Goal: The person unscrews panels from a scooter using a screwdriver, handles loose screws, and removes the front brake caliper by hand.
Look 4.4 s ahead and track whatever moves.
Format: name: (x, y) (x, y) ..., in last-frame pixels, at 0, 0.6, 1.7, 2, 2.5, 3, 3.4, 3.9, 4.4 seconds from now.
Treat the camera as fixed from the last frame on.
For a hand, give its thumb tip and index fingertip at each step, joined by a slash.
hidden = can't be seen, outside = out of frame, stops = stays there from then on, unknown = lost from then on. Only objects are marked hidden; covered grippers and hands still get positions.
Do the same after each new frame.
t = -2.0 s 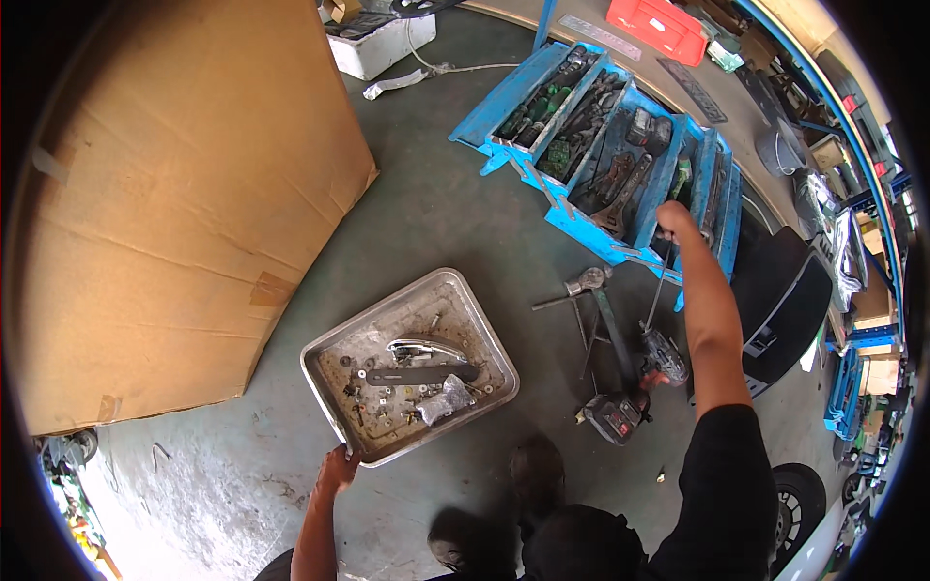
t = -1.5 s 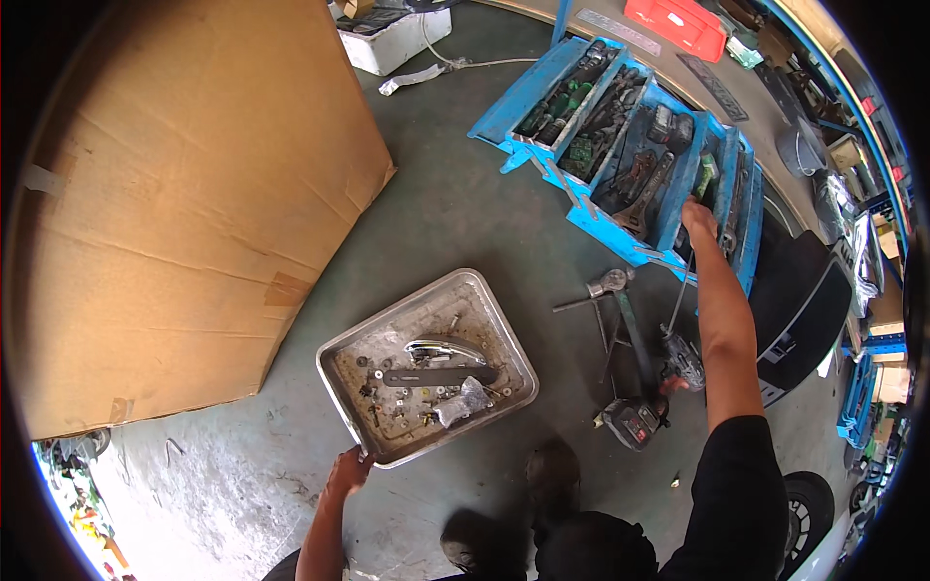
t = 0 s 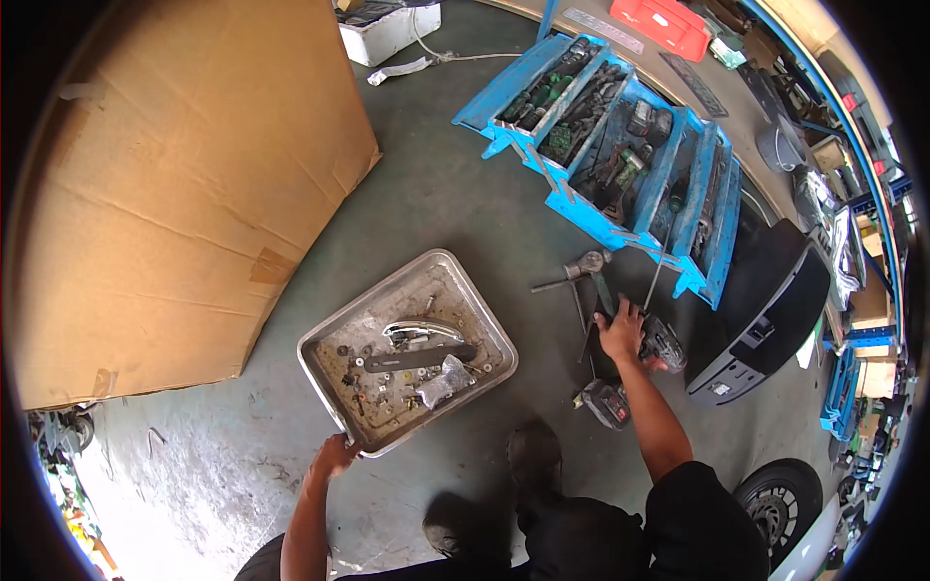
cordless impact driver: (639, 372) (646, 371) (654, 451) (638, 476) stops
ball-peen hammer: (602, 292) (602, 292) (602, 292) (602, 292) (618, 330) (568, 308) (566, 279) (529, 248) (545, 279)
left hand: (359, 440)/(351, 443) (363, 443)/(353, 445) (360, 446)/(353, 448) (362, 446)/(353, 446) (366, 445)/(356, 450) (367, 444)/(357, 448) (375, 448)/(363, 453) stops
right hand: (606, 312)/(621, 304) (638, 352)/(648, 348) (657, 450)/(667, 442) (619, 349)/(635, 326) (640, 338)/(645, 316) (580, 334)/(597, 317) (578, 320)/(594, 309) (567, 272)/(570, 255) (572, 307)/(574, 284)

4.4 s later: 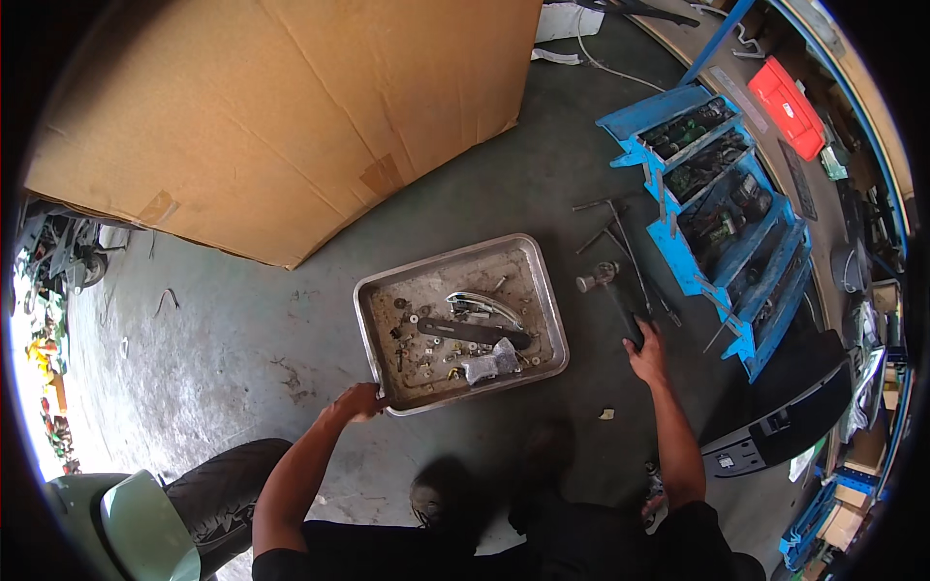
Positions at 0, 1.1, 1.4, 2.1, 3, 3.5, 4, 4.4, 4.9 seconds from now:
curved chrome trim piece: (485, 302) (485, 302) (523, 267) (504, 276) stops
small clear plastic bag: (490, 363) (490, 363) (490, 363) (481, 317) (475, 286) stops
scooter front wheel with green fender: (186, 508) (186, 508) (186, 508) (186, 508) (175, 518) (202, 562) (209, 566) (218, 549) (240, 560)
left hand: (395, 402)/(380, 402) (405, 413)/(388, 417) (382, 413)/(367, 414) (366, 411)/(359, 410) (198, 472)/(180, 459) (259, 562)/(236, 549) (262, 559)/(238, 543) (302, 532)/(277, 522) (331, 562)/(315, 561)
right hand: (629, 338)/(639, 318) (504, 313)/(514, 293) (541, 284)/(549, 271) (503, 314)/(504, 297) (504, 340)/(508, 323) (515, 321)/(518, 310) (529, 331)/(529, 316) (540, 345)/(544, 331) (369, 369)/(357, 352)

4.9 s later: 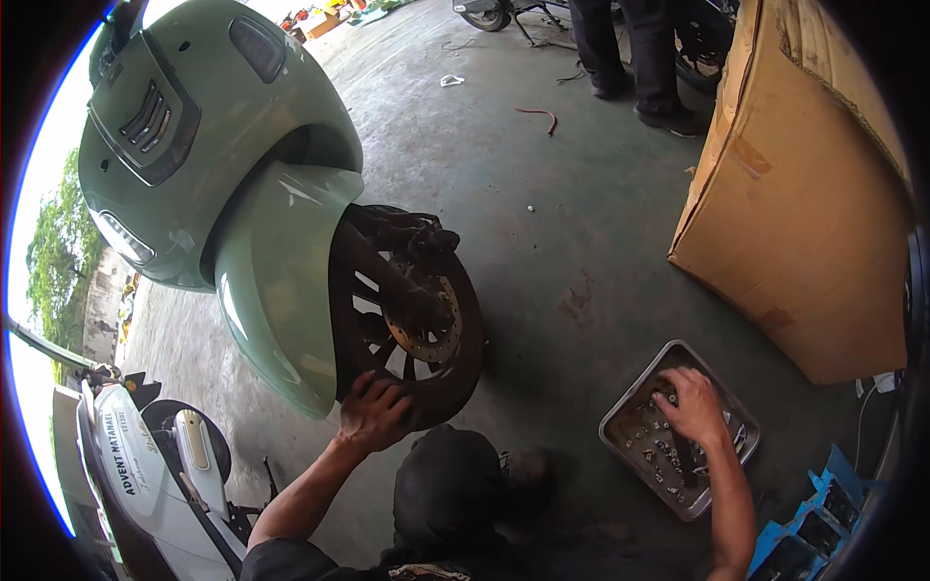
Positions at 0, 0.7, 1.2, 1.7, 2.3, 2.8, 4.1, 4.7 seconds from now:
scooter front wheel with green fender: (341, 302) (349, 315) (350, 307) (354, 311) (363, 308) (333, 300) stops
black front brake caliper: (432, 241) (416, 247) (415, 244) (411, 242) (417, 214) (387, 303) (420, 315) (423, 305)
left hand: (413, 416)/(406, 399) (424, 421)/(416, 421) (427, 418)/(419, 419) (432, 422)/(422, 421) (435, 419)/(425, 422) (381, 294)/(435, 282) (410, 282)/(441, 274) (418, 280)/(443, 275)
right hand: (658, 397)/(664, 378) (451, 280)/(438, 232) (452, 279)/(433, 215) (452, 283)/(439, 222) (487, 245)/(459, 193) (439, 321)/(446, 273) (465, 342)/(475, 292) (460, 323)/(469, 286)

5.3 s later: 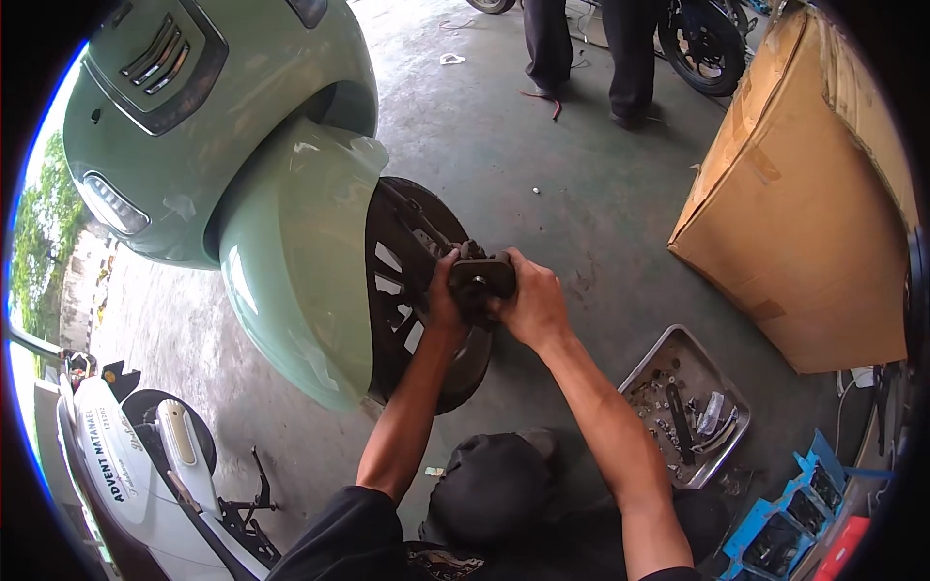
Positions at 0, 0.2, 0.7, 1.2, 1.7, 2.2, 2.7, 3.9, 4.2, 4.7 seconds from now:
right hand: (491, 299)/(502, 266) (492, 296)/(506, 266) (490, 296)/(506, 266) (492, 294)/(509, 263) (501, 288)/(515, 252) (516, 317)/(521, 265) (506, 317)/(519, 273) (505, 317)/(518, 274) (499, 315)/(510, 281) (500, 311)/(507, 289)

